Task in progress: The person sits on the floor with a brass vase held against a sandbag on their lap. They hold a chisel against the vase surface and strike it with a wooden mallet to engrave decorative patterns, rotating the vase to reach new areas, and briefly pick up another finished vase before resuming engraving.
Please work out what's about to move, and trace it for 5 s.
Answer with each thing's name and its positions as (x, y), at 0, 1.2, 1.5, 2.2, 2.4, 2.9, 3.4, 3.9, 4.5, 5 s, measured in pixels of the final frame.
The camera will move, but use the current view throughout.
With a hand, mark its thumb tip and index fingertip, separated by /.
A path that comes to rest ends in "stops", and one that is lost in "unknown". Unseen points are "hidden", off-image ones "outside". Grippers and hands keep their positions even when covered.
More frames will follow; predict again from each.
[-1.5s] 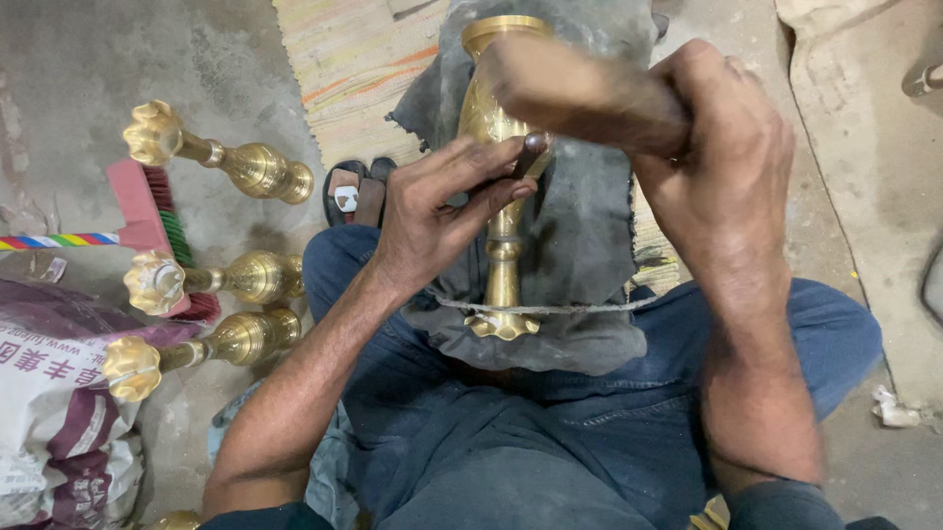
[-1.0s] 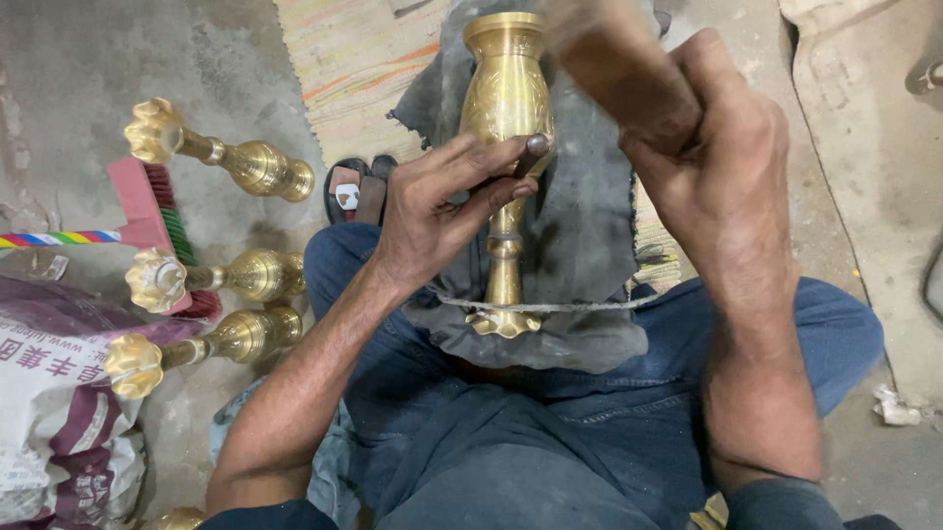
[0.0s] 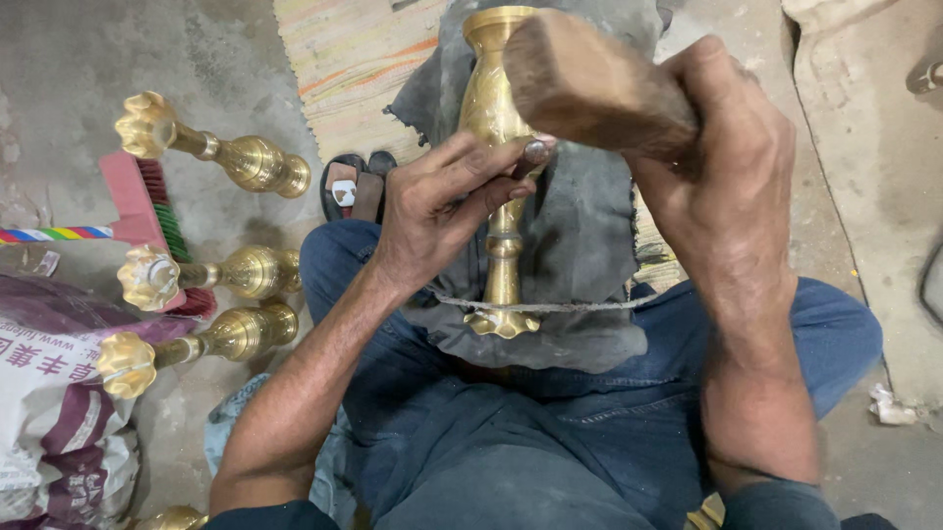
small steel chisel: (529, 159) (460, 157) (479, 157) (486, 171) (479, 162) hidden hidden hidden hidden hidden
wooden mallet stick: (634, 103) (560, 60) (543, 74) (534, 73) (574, 64) (641, 94) (638, 107) (629, 122) (635, 116) (647, 120)
left hand: (519, 196)/(522, 155) (486, 179)/(472, 151) (504, 181)/(484, 142) (511, 187)/(494, 160) (507, 184)/(488, 156) (504, 199)/(485, 181) (495, 193)/(479, 175) (492, 199)/(473, 181) (488, 191)/(474, 177) (491, 202)/(473, 187)
right hand: (663, 148)/(667, 114) (534, 159)/(553, 8) (525, 164)/(546, 5) (513, 151)/outside (569, 117)/(597, 42) (655, 88)/(649, 47) (672, 98)/(670, 65) (666, 107)/(667, 80) (660, 102)/(665, 84) (671, 110)/(675, 92)

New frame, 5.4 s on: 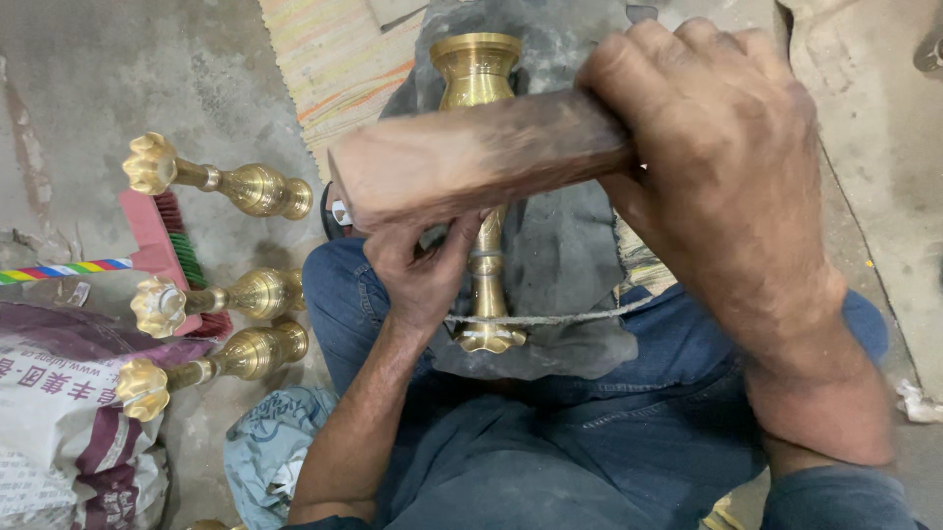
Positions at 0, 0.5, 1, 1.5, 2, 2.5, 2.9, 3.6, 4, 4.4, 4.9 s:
wooden mallet stick: (575, 140) (572, 144) (572, 144) (581, 143) (605, 137) (603, 135) (576, 136) (584, 141) (585, 137) (598, 130) (590, 118)
left hand: (469, 216)/(451, 201) (475, 211)/(459, 194) (476, 215)/(459, 200) (481, 209)/(464, 193) (478, 214)/(462, 197) (482, 215)/(469, 201) (483, 212)/(466, 198) (493, 209)/(470, 188) (494, 209)/(472, 185) (494, 210)/(477, 178) (492, 208)/(473, 186)
right hand: (642, 133)/(629, 102) (603, 128)/(611, 100) (615, 140)/(607, 102) (618, 129)/(615, 96) (632, 132)/(627, 112) (617, 113)/(620, 93) (619, 146)/(611, 112) (608, 131)/(604, 92) (600, 127)/(597, 93) (613, 119)/(609, 87) (638, 119)/(628, 92)

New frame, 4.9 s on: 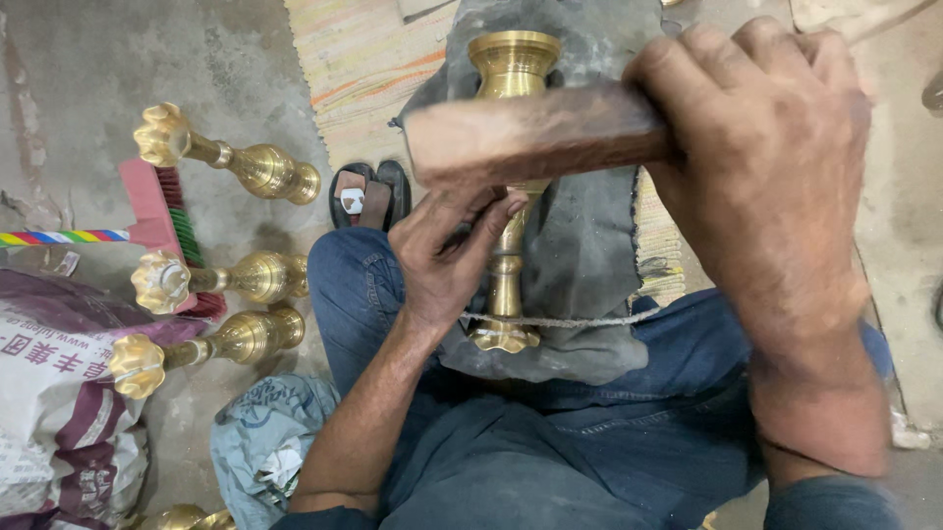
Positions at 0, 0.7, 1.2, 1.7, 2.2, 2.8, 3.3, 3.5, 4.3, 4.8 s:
wooden mallet stick: (626, 124) (646, 128) (650, 122) (635, 116) (633, 125) (620, 91) (636, 106) (645, 93) (619, 86) (639, 119)
left hand: (514, 206)/(497, 183) (508, 204)/(493, 178) (513, 202)/(496, 174) (509, 205)/(492, 181) (508, 203)/(493, 173) (511, 203)/(491, 171) (509, 208)/(493, 181) (511, 205)/(491, 174) stops
right hand: (674, 129)/(669, 101) (676, 132)/(675, 107) (693, 116)/(682, 95) (664, 144)/(680, 111) (674, 130)/(677, 106) (657, 115)/(669, 87) (669, 111)/(675, 82) (673, 105)/(670, 77) (653, 117)/(669, 88) (644, 115)/(660, 89)

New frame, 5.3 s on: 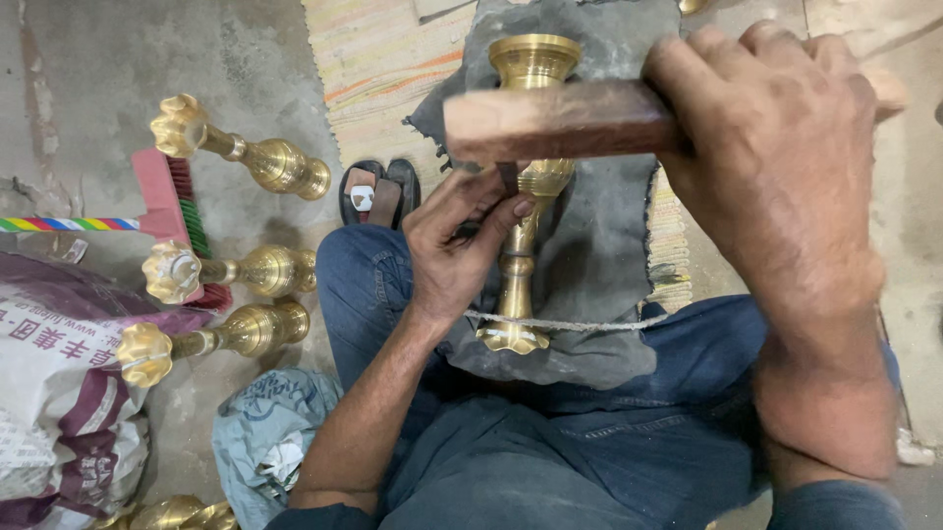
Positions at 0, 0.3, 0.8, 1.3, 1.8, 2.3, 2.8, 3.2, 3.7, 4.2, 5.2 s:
small steel chisel: (508, 177) (507, 171) (509, 188) (507, 174) (508, 173) (475, 110) (514, 142) (535, 164) (540, 172) (535, 161) (535, 174)
wooden mallet stick: (656, 116) (628, 95) (638, 132) (632, 114) (612, 111) (552, 91) (592, 87) (633, 75) (624, 113) (640, 119) (669, 143)
left hand: (524, 204)/(512, 165) (524, 205)/(512, 166) (522, 205)/(511, 168) (524, 206)/(514, 163) (521, 209)/(512, 173) (481, 137)/(466, 118) (505, 151)/(499, 116) (534, 200)/(527, 154) (541, 204)/(537, 163) (532, 201)/(534, 159) (535, 202)/(532, 172)
right hand: (660, 125)/(677, 98) (650, 130)/(680, 106) (638, 117)/(651, 83) (635, 117)/(656, 88) (639, 123)/(642, 87) (534, 186)/(560, 29) (564, 175)/(567, 37) (617, 138)/(652, 63) (634, 145)/(645, 90) (645, 138)/(658, 87) (662, 146)/(694, 113)

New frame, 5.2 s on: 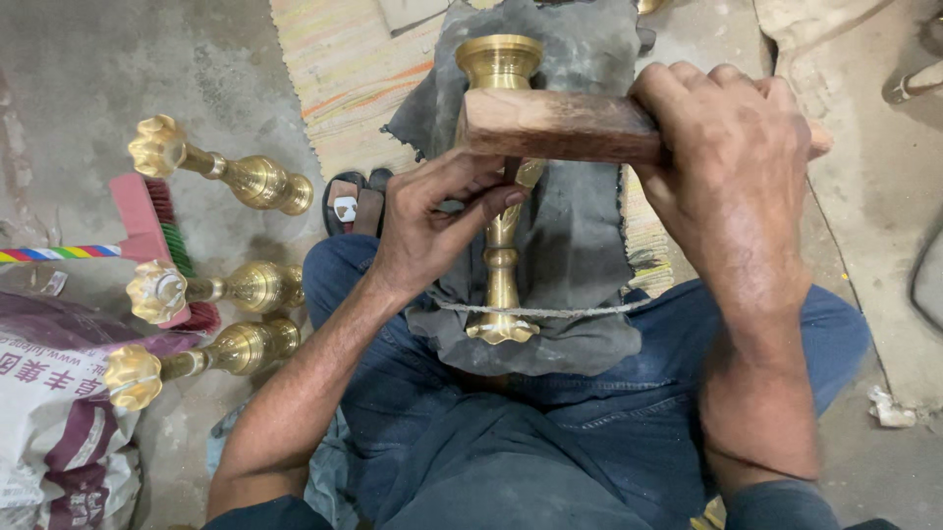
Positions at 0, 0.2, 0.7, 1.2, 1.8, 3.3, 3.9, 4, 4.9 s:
small steel chisel: (511, 169) (512, 173) (513, 166) (513, 169) (518, 161) (501, 165) (509, 155) (506, 178) (392, 3)
wooden mallet stick: (634, 130) (631, 130) (632, 127) (623, 127) (620, 99) (623, 116) (641, 64) (628, 119) (538, 99)
left hand: (513, 196)/(508, 168) (511, 198)/(507, 153) (513, 198)/(508, 163) (512, 200)/(510, 151) (517, 199)/(513, 152) (504, 195)/(504, 155) (503, 194)/(505, 152) (504, 194)/(504, 157) outside
right hand: (628, 133)/(654, 100) (618, 134)/(645, 89) (628, 135)/(652, 98) (627, 135)/(651, 98) (613, 121)/(663, 91) (643, 145)/(657, 101) (627, 125)/(646, 84) (630, 126)/(647, 90) (530, 181)/(538, 44)

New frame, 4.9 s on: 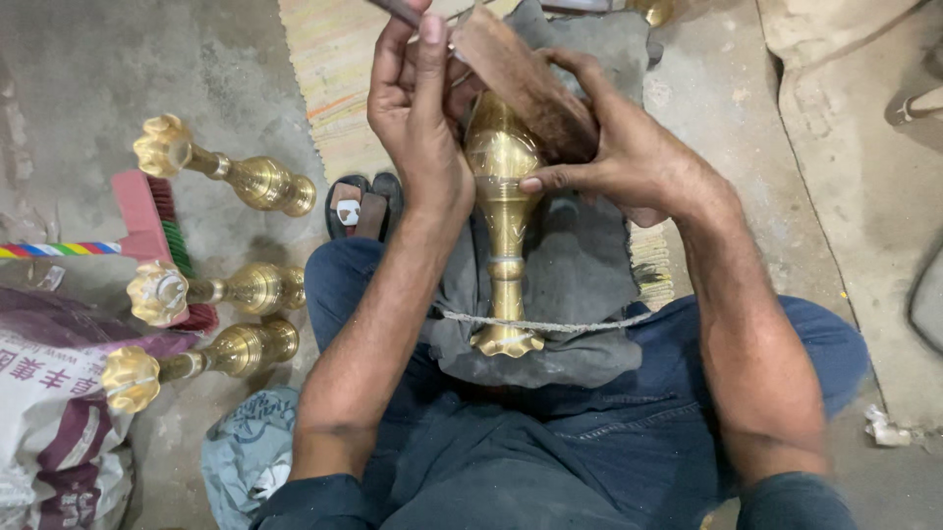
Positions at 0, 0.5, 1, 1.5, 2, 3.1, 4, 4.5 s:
small steel chisel: (408, 15) (475, 121) (532, 170) (545, 168) (538, 179) (542, 168) stops
wooden mallet stick: (548, 112) (610, 73) (620, 110) (686, 81) (621, 139) (638, 107) (624, 130) (662, 102)
left hand: (423, 7)/outside (494, 133)/(484, 90) (532, 207)/(528, 160) (535, 209)/(535, 160) (533, 209)/(528, 169) (531, 209)/(533, 160) (531, 211)/(534, 170) (532, 211)/(537, 158)
right hand: (537, 193)/(549, 57) (576, 144)/(621, 74) (630, 146)/(633, 77) (627, 123)/(663, 85) (632, 148)/(655, 113) (633, 130)/(677, 102) (636, 135)/(665, 105) (624, 133)/(662, 100)

